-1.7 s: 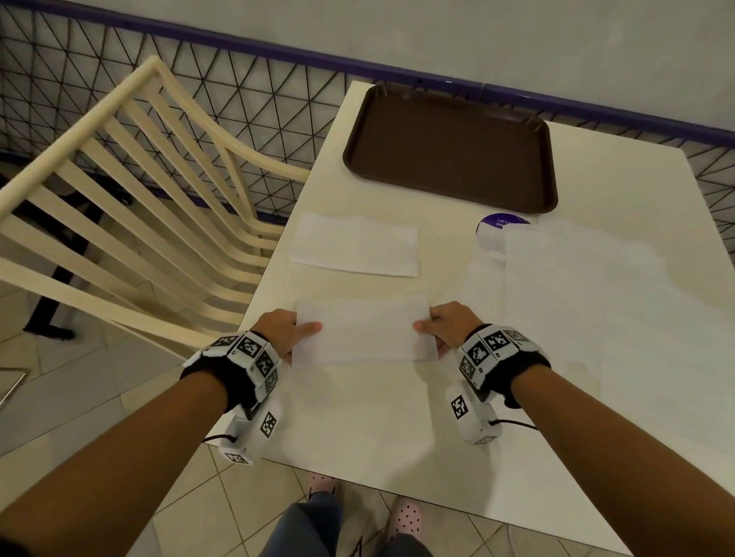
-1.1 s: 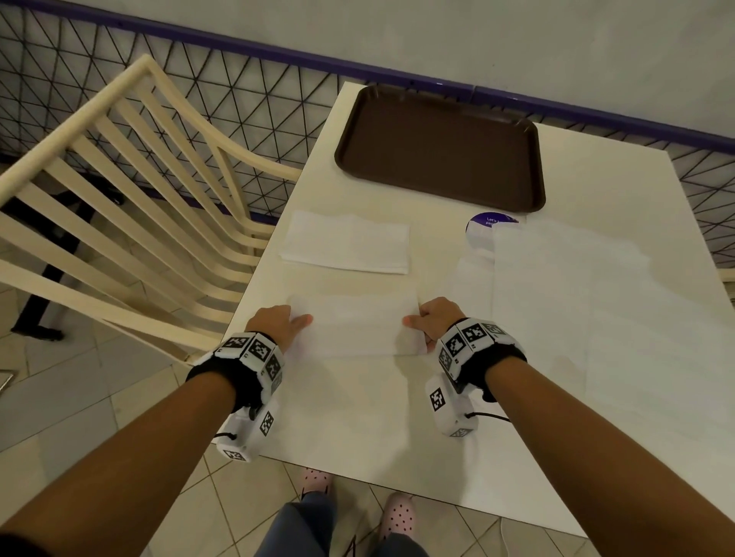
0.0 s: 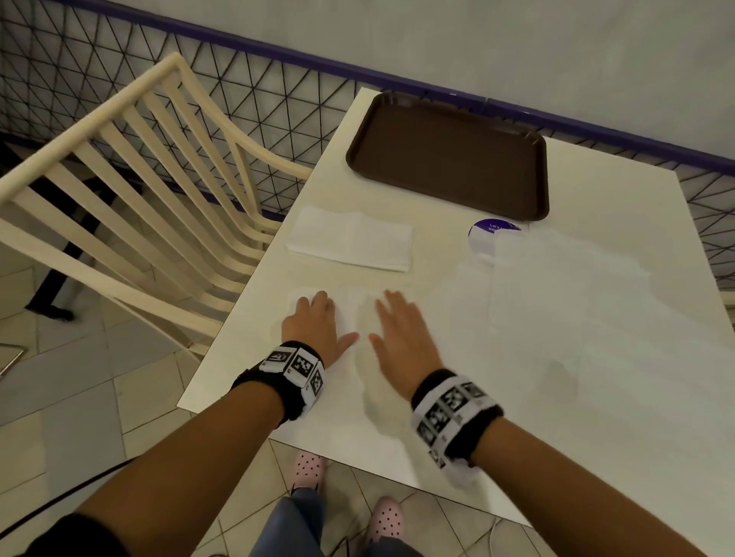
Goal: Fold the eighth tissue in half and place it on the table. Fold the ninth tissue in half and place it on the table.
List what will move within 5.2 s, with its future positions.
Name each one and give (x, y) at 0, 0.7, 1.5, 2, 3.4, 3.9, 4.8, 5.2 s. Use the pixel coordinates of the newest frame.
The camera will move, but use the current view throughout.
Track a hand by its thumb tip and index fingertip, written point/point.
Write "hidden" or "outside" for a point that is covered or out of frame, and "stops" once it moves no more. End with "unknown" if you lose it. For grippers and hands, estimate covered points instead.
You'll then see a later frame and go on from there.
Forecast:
white paper tissue: (348, 316) (355, 317) (351, 318) (354, 313) (356, 220) (350, 236) stops
left hand: (356, 326)/(325, 296) (322, 330)/(305, 297) (302, 353)/(291, 342) (335, 337)/(347, 308) (304, 233)/(325, 211) (271, 267)/(305, 248) (428, 320)/(439, 302) (478, 309)/(488, 289)
right hand: (374, 319)/(383, 289) (403, 361)/(392, 330) (398, 358)/(391, 334) (374, 344)/(388, 336) (406, 234)/(384, 205) (394, 259)/(372, 233) (509, 344)/(516, 320) (529, 335)/(532, 329)

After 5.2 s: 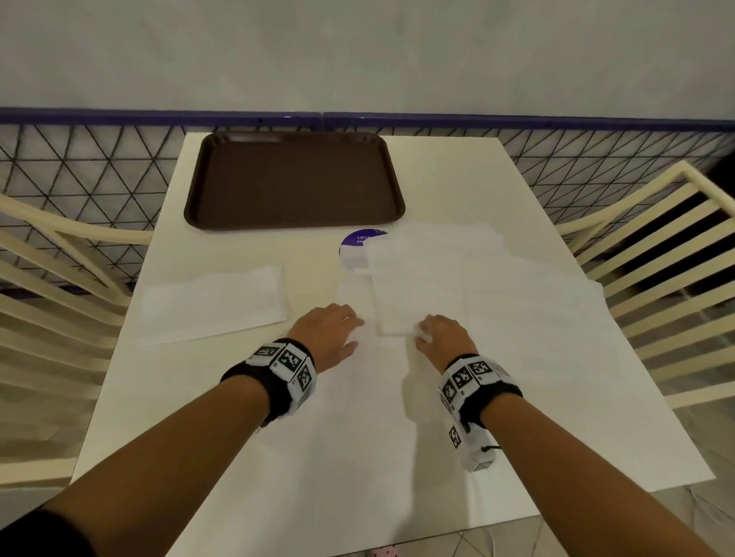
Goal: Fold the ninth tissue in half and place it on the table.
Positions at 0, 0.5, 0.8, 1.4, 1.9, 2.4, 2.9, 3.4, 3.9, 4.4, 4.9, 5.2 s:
white paper tissue: (418, 286) (417, 285) (417, 281) (399, 290) (298, 398) (288, 374) (287, 375) (296, 372) (285, 376) (285, 372) (285, 378) (285, 378)
left hand: (362, 332)/(367, 307) (390, 321)/(398, 298) (397, 324)/(401, 300) (363, 313)/(372, 303) (246, 425)/(237, 433) (235, 392)/(228, 390) (233, 388)/(207, 404) (239, 387)/(257, 356) (294, 391)/(256, 367) (295, 392)/(256, 367) (332, 425)/(318, 397) (265, 461)/(250, 451)
right hand: (419, 335)/(423, 325) (428, 334)/(426, 333) (432, 329)/(432, 328) (413, 330)/(409, 296) (349, 396)/(355, 396) (336, 363)/(347, 362) (333, 356)/(353, 360) (334, 358)/(354, 358) (328, 362)/(328, 323) (342, 414)/(333, 378) (346, 402)/(345, 389) (349, 398)/(344, 383)

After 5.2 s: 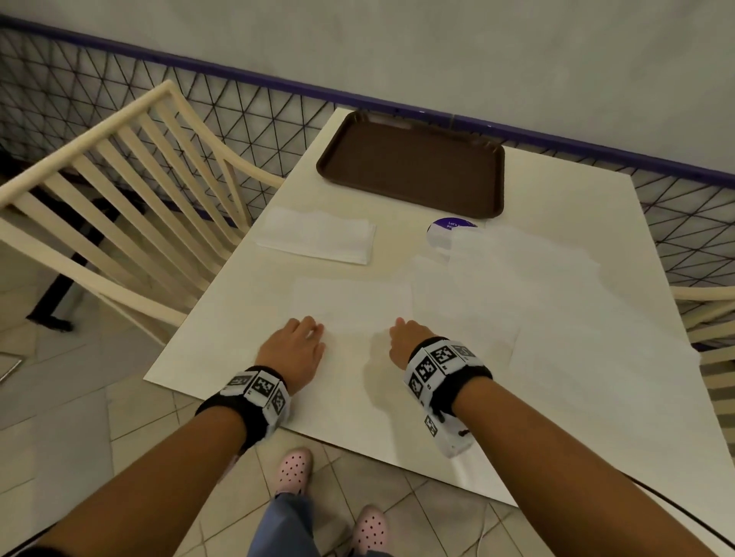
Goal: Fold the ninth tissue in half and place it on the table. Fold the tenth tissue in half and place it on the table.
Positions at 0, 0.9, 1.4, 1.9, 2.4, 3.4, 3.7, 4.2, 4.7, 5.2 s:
white paper tissue: (353, 306) (354, 296) (340, 206) (319, 220) (317, 229) stops
white paper tissue: (580, 356) (580, 356) (580, 356) (580, 356) (580, 356) (580, 356) (588, 344) (596, 352) (532, 267) (374, 321)
left hand: (316, 359)/(307, 349) (326, 311)/(340, 301) (294, 174)/(311, 175) (261, 221)/(300, 206) (274, 234)/(310, 221) (446, 327)/(455, 325) (508, 334)/(518, 323) (558, 336)/(563, 338) (517, 274)/(504, 277) (323, 321)/(324, 325)
right hand: (397, 339)/(396, 331) (380, 325)/(381, 310) (396, 196)/(386, 196) (366, 234)/(348, 217) (373, 250)/(356, 234) (549, 372)/(561, 361) (557, 365)/(560, 357) (552, 362)/(558, 354) (557, 313)/(546, 286) (423, 340)/(419, 350)

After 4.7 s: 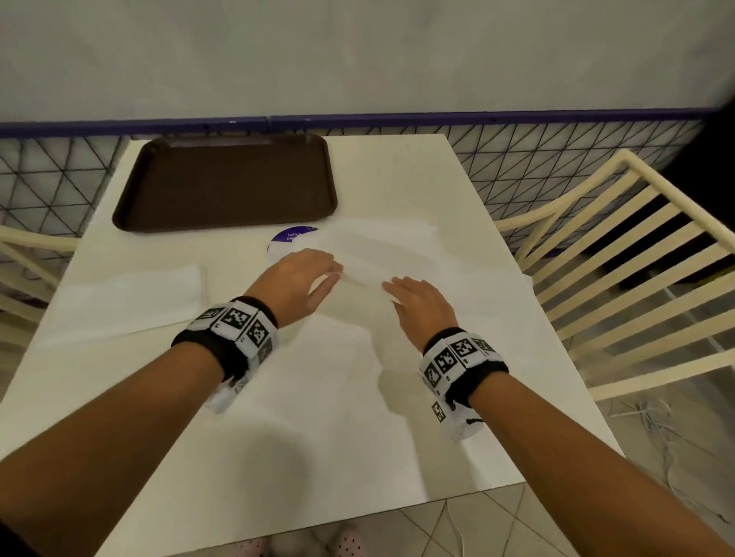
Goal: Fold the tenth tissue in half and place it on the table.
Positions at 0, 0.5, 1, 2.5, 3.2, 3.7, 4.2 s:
white paper tissue: (362, 262) (221, 381) (229, 353) (231, 351) (231, 353) (225, 351) (223, 352)
left hand: (337, 281)/(334, 284) (151, 413)/(154, 417) (174, 365)/(169, 370) (219, 364)/(204, 343) (219, 364)/(203, 341) (243, 397)/(238, 375) (174, 388)/(191, 346)
right hand: (397, 298)/(383, 274) (281, 379)/(285, 387) (278, 351)/(291, 352) (276, 340)/(293, 312) (287, 382)/(286, 355) (289, 383)/(295, 368) (281, 366)/(294, 362)

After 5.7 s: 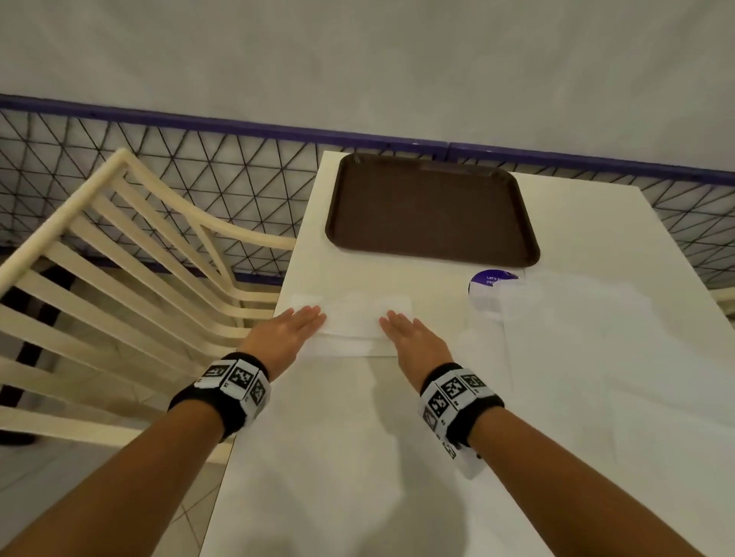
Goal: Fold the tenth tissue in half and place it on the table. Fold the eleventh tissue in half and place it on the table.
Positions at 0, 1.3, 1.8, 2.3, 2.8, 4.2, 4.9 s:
white paper tissue: (351, 316) (357, 332) stops
white paper tissue: (678, 454) (678, 454) (694, 450) (583, 389) (426, 442) (423, 403) (431, 404)
left hand: (256, 372)/(305, 332) (509, 414)/(499, 422) (580, 456)/(609, 418) (514, 393)/(551, 386) (374, 464)/(376, 446) (368, 388)/(344, 392) (425, 415)/(391, 378)
right hand: (409, 338)/(380, 306) (631, 468)/(648, 434) (663, 449)/(656, 447) (631, 447)/(607, 407) (484, 448)/(479, 450) (465, 389)/(500, 396) (467, 383)/(478, 357)

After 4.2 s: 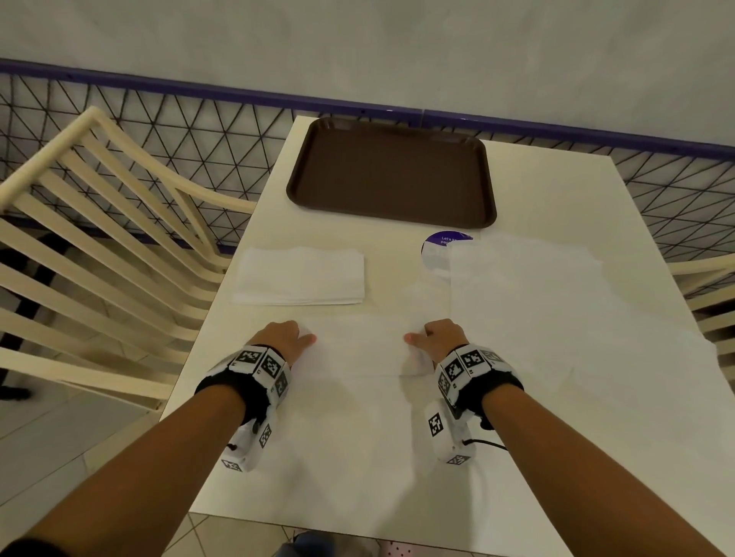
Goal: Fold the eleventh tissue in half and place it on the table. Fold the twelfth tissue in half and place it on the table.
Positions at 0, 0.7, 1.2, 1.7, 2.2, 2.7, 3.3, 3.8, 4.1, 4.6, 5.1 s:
white paper tissue: (361, 347) (367, 347) (370, 348) (364, 351) (364, 351) (365, 346) (317, 245) (298, 271) stops
left hand: (311, 333)/(292, 338) (361, 357)/(334, 325) (362, 357)/(335, 326) (399, 396)/(395, 357) (309, 395)/(304, 362) (305, 398)/(311, 378) (266, 215)/(292, 203) (223, 327)/(254, 298) (248, 325)/(258, 302) (364, 304)/(360, 309) (459, 314)/(466, 303)
right hand: (406, 337)/(433, 341) (403, 328)/(419, 308) (386, 395)/(385, 365) (411, 388)/(410, 375) (411, 373)/(413, 369) (393, 375)/(406, 358) (386, 228)/(366, 213) (352, 291)/(331, 264) (348, 301)/(334, 274) (485, 332)/(490, 305) (522, 354)/(524, 340)

